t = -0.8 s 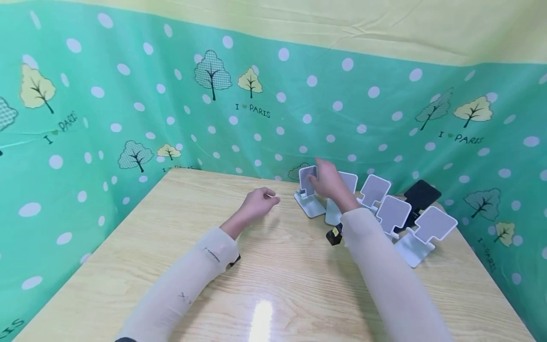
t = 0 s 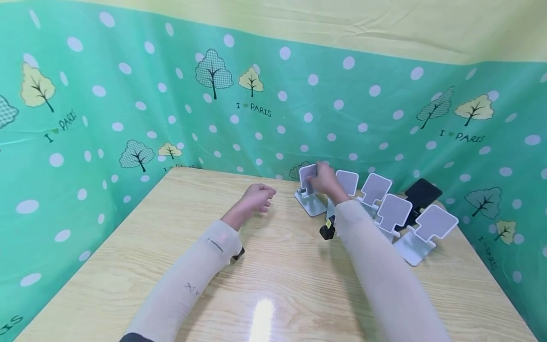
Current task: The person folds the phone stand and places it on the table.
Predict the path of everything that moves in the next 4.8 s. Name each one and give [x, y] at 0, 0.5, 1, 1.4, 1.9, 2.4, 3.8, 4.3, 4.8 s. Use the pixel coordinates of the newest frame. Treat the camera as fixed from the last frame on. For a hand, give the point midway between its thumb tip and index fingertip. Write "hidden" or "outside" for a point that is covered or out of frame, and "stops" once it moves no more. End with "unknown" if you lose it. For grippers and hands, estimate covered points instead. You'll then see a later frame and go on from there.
white folding phone stand: [309, 191] [302, 193] [301, 186] [302, 174] stops
left hand: [271, 192] [271, 190] [276, 190] [285, 183] [290, 181] [288, 185] stops
right hand: [310, 170] [307, 173] [306, 166] [311, 152] [310, 148] [305, 149] [307, 152] stops

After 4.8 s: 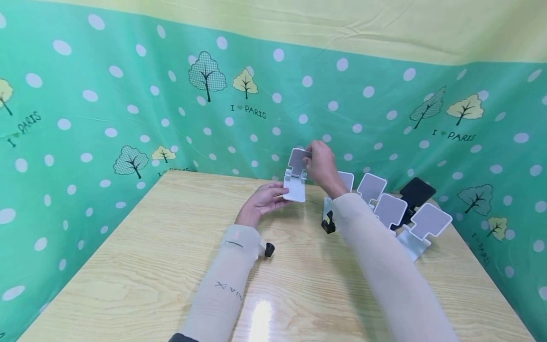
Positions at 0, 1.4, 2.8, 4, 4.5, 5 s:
left hand: [286, 188] [286, 189] [284, 185] [276, 180] stops
right hand: [303, 156] [301, 161] [298, 163] [294, 170] [293, 176] [294, 182]

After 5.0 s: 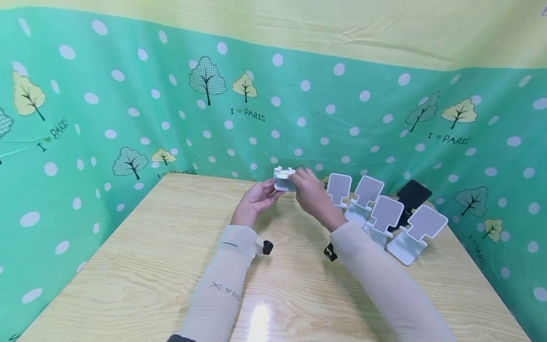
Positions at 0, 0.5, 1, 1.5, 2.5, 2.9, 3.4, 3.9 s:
white folding phone stand: [285, 179] [283, 178] [283, 178] [283, 176] [284, 178] [283, 179] [274, 184] [262, 188]
left hand: [273, 180] [272, 178] [272, 179] [271, 179] [270, 181] [269, 182] [261, 186] [252, 189]
right hand: [292, 183] [289, 187] [289, 190] [288, 191] [330, 176] [347, 176] [348, 180] [349, 182]

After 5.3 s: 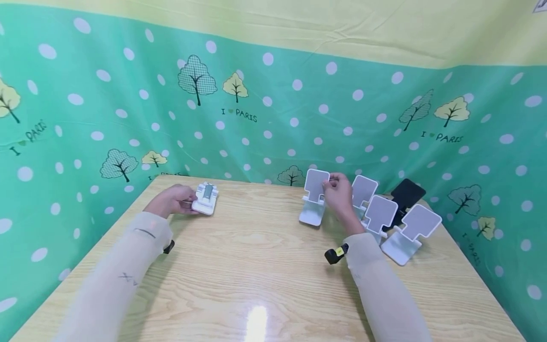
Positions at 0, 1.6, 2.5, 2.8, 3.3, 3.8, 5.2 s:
white folding phone stand: [205, 199] [187, 205] stops
white folding phone stand: [314, 198] [313, 187] [307, 187] [302, 186] [296, 184] [295, 182] [298, 178]
left hand: [189, 198] [177, 191] [227, 180] [247, 185] [274, 186] [283, 186] [287, 187]
right hand: [325, 178] [324, 167] [317, 165] [312, 164] [305, 162] [303, 160] [300, 154]

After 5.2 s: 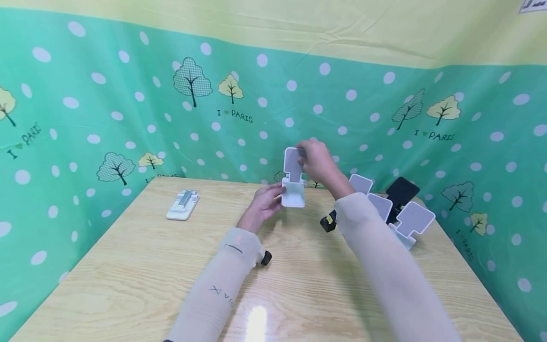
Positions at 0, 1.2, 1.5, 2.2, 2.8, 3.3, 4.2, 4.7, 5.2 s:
white folding phone stand: [293, 178] [293, 179] [292, 180] [290, 176] [283, 174] [281, 174] [275, 177] stops
left hand: [283, 186] [283, 188] [283, 188] [279, 187] [273, 183] [273, 182] [266, 181] [261, 180] [260, 180]
right hand: [295, 154] [296, 158] [295, 158] [293, 155] [285, 158] [286, 161] [279, 173] [276, 180] [276, 188]

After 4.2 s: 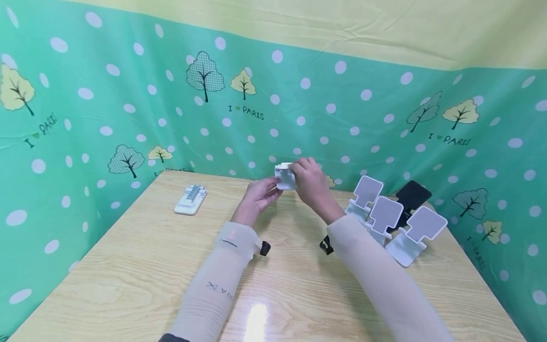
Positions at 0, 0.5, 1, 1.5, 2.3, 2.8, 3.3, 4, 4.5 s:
white folding phone stand: [285, 176] [280, 176] [281, 176] [280, 175] [280, 176] [282, 182] [281, 186] [255, 192] [235, 197]
left hand: [276, 179] [270, 178] [269, 178] [268, 178] [269, 178] [272, 182] [270, 186] [245, 191] [222, 194]
right hand: [290, 171] [286, 178] [286, 187] [284, 190] [283, 192] [294, 194] [335, 191] [382, 193] [396, 197]

